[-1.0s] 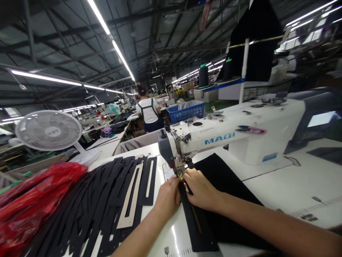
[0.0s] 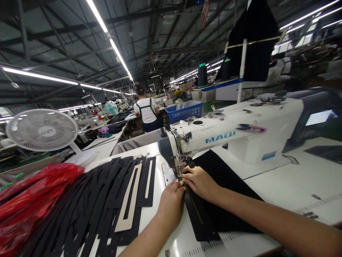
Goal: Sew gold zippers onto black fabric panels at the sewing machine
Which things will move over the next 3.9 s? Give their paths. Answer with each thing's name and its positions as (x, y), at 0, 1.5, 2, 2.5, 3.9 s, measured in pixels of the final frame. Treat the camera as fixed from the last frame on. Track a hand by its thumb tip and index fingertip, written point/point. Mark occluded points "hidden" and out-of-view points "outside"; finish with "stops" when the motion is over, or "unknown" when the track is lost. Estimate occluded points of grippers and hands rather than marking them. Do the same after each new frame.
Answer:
black fabric panel with gold zipper: (214, 200) hidden hidden (211, 195) (215, 187)

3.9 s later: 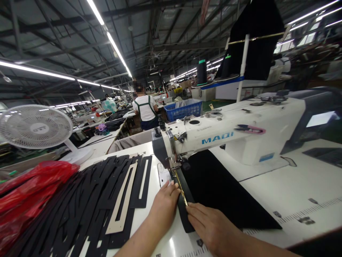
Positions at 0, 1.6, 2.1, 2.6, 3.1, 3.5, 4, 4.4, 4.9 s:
black fabric panel with gold zipper: (211, 189) (199, 177) (199, 173) (199, 173) (207, 175) (208, 176) (206, 175) (204, 173) (203, 177)
left hand: (173, 197)/(183, 192) (173, 199)/(181, 190) (175, 200)/(181, 190) (175, 200)/(181, 191) (177, 197)/(184, 187) (176, 198)/(182, 188) (174, 195)/(183, 191) (171, 198)/(178, 192) (181, 204)/(187, 204)
right hand: (197, 221)/(186, 221) (182, 184)/(179, 183) (182, 183)/(182, 185) (181, 181)/(179, 182) (180, 168)/(180, 170) (185, 185)/(179, 185) (192, 201)/(178, 192) (195, 199)/(182, 188) (223, 170)/(229, 176)

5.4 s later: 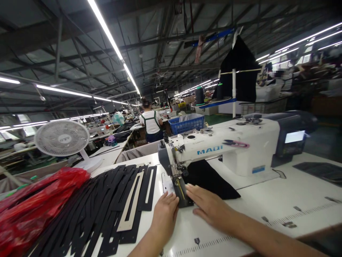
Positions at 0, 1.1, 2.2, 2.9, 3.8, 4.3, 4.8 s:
black fabric panel with gold zipper: (202, 180) (200, 175) (200, 172) (200, 172) (206, 179) (214, 197) (217, 197)
left hand: (174, 205)/(182, 201) (177, 192)/(180, 192) stops
right hand: (197, 204)/(187, 194) (185, 192)/(180, 187) (184, 186)/(178, 187) (184, 186)/(179, 185) (199, 227)/(192, 201) (196, 238)/(192, 211) (198, 226)/(192, 212)

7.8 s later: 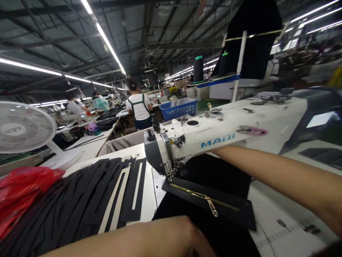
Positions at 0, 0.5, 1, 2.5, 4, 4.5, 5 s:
black fabric panel with gold zipper: (208, 198) (214, 197) (217, 200) (217, 197) (235, 221) (227, 221) (227, 221)
pink thread snips: (252, 131) (252, 131) (252, 131) (252, 131) (254, 129) outside (334, 235)
left hand: (193, 256)/(220, 256) (208, 238)/(220, 225) (174, 208)/(177, 196) (168, 187)/(171, 188) (269, 212)/(281, 214) (277, 207)/(279, 207) (289, 199)/(272, 192)

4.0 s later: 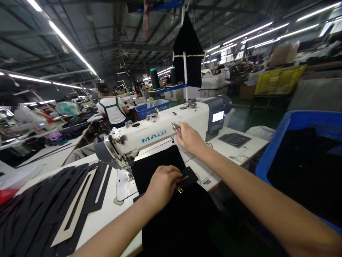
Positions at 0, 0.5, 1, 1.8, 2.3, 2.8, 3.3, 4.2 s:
black fabric panel with gold zipper: (171, 193) (171, 195) (169, 195) (171, 194) (169, 197) (169, 197) (168, 217) outside
pink thread snips: (177, 128) (225, 171) (205, 182) (197, 176) (220, 160) (180, 130) stops
left hand: (178, 179)/(185, 178) (192, 176)/(191, 176) (193, 169)/(188, 167) (199, 169)/(190, 167) unknown
right hand: (179, 135)/(178, 132) (225, 175)/(219, 172) (203, 182)/(206, 185) (194, 178)/(199, 181) (217, 163)/(217, 159) (183, 141)/(185, 135) (197, 192)/(204, 197) (201, 250)/(204, 233)

